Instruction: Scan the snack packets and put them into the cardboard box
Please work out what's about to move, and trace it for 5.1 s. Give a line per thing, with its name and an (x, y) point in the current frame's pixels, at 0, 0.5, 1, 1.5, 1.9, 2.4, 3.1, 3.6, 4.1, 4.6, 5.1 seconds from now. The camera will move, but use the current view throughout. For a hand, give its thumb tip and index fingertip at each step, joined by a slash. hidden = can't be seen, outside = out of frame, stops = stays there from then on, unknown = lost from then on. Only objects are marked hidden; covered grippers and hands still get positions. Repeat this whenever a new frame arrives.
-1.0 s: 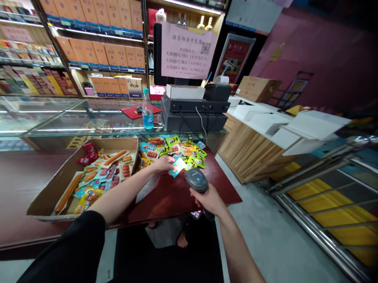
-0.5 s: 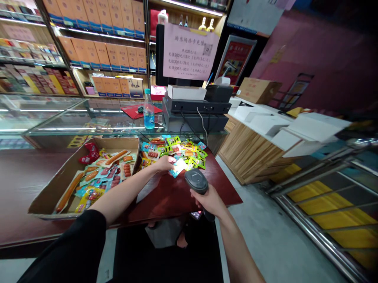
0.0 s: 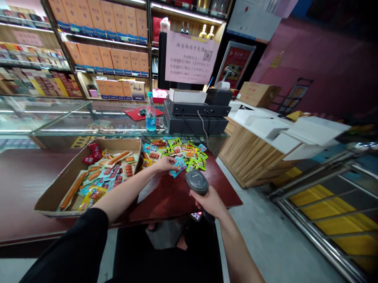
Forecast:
gray handheld barcode scanner: (197, 183) (181, 178) (189, 180) (210, 184) (210, 187) (201, 185) (189, 181) (190, 183) (187, 187) (186, 185) (187, 184)
blue snack packet: (178, 167) (121, 152) hidden hidden hidden hidden hidden hidden hidden hidden hidden
green snack packet: hidden hidden hidden (195, 169) (194, 168) (180, 169) (172, 170) stops
left hand: (182, 170)/(178, 168) (127, 154)/(125, 152) (151, 155)/(149, 154) (192, 172)/(189, 169) (195, 174)/(189, 166) (178, 174)/(176, 169) (174, 166)/(171, 165) (175, 168)/(173, 169) (174, 172)/(171, 170) stops
right hand: (190, 192)/(192, 195) (174, 188)/(177, 189) (183, 189)/(185, 190) (202, 192)/(203, 195) (203, 193)/(205, 197) (194, 193)/(195, 195) (182, 190)/(184, 192) (184, 192)/(186, 194) (181, 196)/(183, 197) (180, 194)/(181, 195) (180, 192)/(184, 195)

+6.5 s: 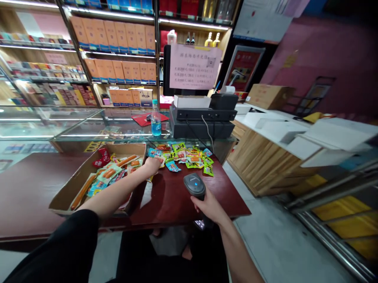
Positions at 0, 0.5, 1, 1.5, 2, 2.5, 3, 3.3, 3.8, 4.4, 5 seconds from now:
gray handheld barcode scanner: (195, 187) (194, 185) (190, 183) (189, 185) (173, 183) (186, 185) (192, 187) stops
yellow snack packet: (161, 162) (174, 168) (175, 169) (172, 165) hidden hidden hidden hidden hidden hidden hidden
yellow snack packet: hidden hidden hidden hidden hidden hidden hidden (163, 163) (175, 166) (175, 168) (171, 165)
left hand: (166, 172)/(164, 168) (176, 168)/(173, 167) (175, 170)/(173, 168) (174, 165)/(169, 162) (120, 150)/(118, 150) (163, 158)/(162, 157) (167, 167)/(161, 164) (166, 163)/(163, 164) (176, 168)/(174, 167) (175, 166)/(174, 165) (172, 160)/(168, 159)
right hand: (190, 196)/(193, 189) (189, 192)/(191, 189) (185, 189)/(188, 186) (183, 192)/(186, 188) (168, 192)/(171, 191) (182, 193)/(185, 191) (187, 193)/(190, 191) (184, 193)/(187, 190) stops

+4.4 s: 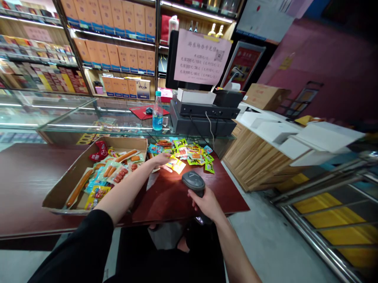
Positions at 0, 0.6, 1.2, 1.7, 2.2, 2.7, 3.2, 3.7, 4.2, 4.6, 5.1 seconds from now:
gray handheld barcode scanner: (194, 183) (195, 183) (182, 175) (204, 182) (200, 182) (197, 182) (198, 183) (198, 183) (181, 178) (191, 180) (205, 184)
yellow snack packet: (177, 164) (173, 161) (133, 169) (88, 179) stops
yellow snack packet: hidden hidden (161, 160) (164, 162) (166, 164) (172, 165) (175, 167) (171, 162) (108, 165) stops
left hand: (178, 162)/(176, 161) (176, 157)/(170, 156) (126, 147)/(120, 150) (169, 163)/(167, 159) (169, 168)/(165, 159) (173, 167)/(173, 164) (175, 169)/(175, 168) (174, 164)/(172, 160) (121, 154)/(118, 150) (158, 155)/(155, 153) (171, 157)/(171, 153)
right hand: (189, 190)/(192, 189) (189, 190)/(191, 188) (177, 184)/(178, 184) (198, 189)/(198, 189) (196, 189)/(196, 190) (192, 188)/(193, 190) (193, 189)/(194, 190) (193, 190)/(194, 189) (176, 187)/(179, 187) (186, 188)/(189, 187) (200, 191)/(201, 190)

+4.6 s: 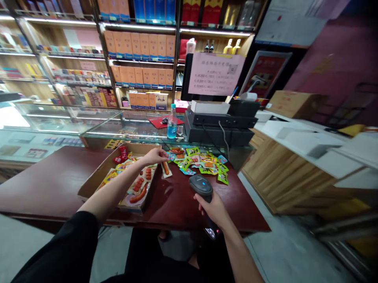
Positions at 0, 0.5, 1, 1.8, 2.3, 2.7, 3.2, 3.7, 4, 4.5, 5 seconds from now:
gray handheld barcode scanner: (201, 187) (216, 193) (212, 192) (212, 190) (212, 190) (210, 191) (198, 186) (204, 187) (213, 192) stops
green snack packet: (184, 164) (184, 164) (187, 162) (192, 170) (191, 168) (190, 167) (135, 152) hidden hidden hidden hidden
left hand: (170, 161)/(168, 159) (183, 164)/(184, 161) (188, 168)/(187, 159) (194, 167)/(188, 163) unknown
right hand: (196, 194)/(199, 194) (210, 199)/(212, 199) (207, 197)/(209, 198) (206, 195)/(208, 196) (206, 196)/(208, 197) (204, 197)/(207, 198) (192, 193)/(195, 194) (199, 194)/(201, 194) (207, 197)/(209, 198) stops

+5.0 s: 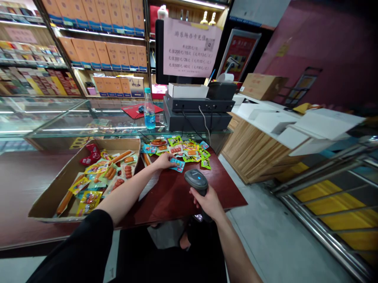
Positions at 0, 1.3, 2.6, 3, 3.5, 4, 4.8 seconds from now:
gray handheld barcode scanner: (196, 181) (197, 183) (201, 184) (203, 184) (207, 184) (212, 186) (186, 180)
blue snack packet: (177, 165) (173, 160) (114, 164) stops
green snack packet: hidden hidden (189, 159) (189, 159) (189, 159) (187, 162) (163, 170)
left hand: (176, 166)/(176, 162) (176, 162)/(171, 157) (183, 162)/(180, 160) (180, 169)/(178, 165) (185, 167)/(182, 165) (187, 160)/(182, 158) (166, 162)/(163, 164)
right hand: (191, 188)/(194, 187) (191, 189)/(193, 187) (196, 190)/(198, 189) (198, 191)/(199, 189) (202, 191)/(203, 189) (207, 192)/(208, 191) (181, 188)/(184, 185)

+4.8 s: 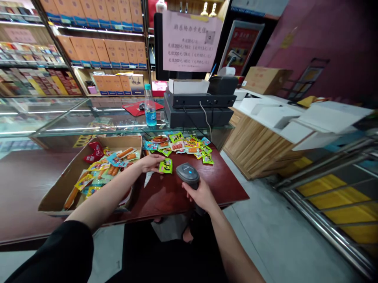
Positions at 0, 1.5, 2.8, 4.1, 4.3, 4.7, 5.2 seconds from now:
gray handheld barcode scanner: (188, 175) (173, 176) (219, 180) (183, 178) (183, 178) (177, 176) (174, 174)
green snack packet: hidden hidden (200, 152) (164, 163) (164, 163) (145, 150) hidden
left hand: (168, 158)/(165, 160) (103, 139)/(100, 140) (201, 165)/(201, 161) (165, 164)/(162, 162) (165, 164)/(162, 163) (146, 152)/(144, 149) (116, 145)/(115, 143)
right hand: (183, 183)/(186, 180) (170, 184)/(172, 179) (214, 186)/(215, 186) (179, 185)/(181, 183) (179, 185)/(181, 182) (174, 184)/(176, 182) (170, 184)/(173, 181)

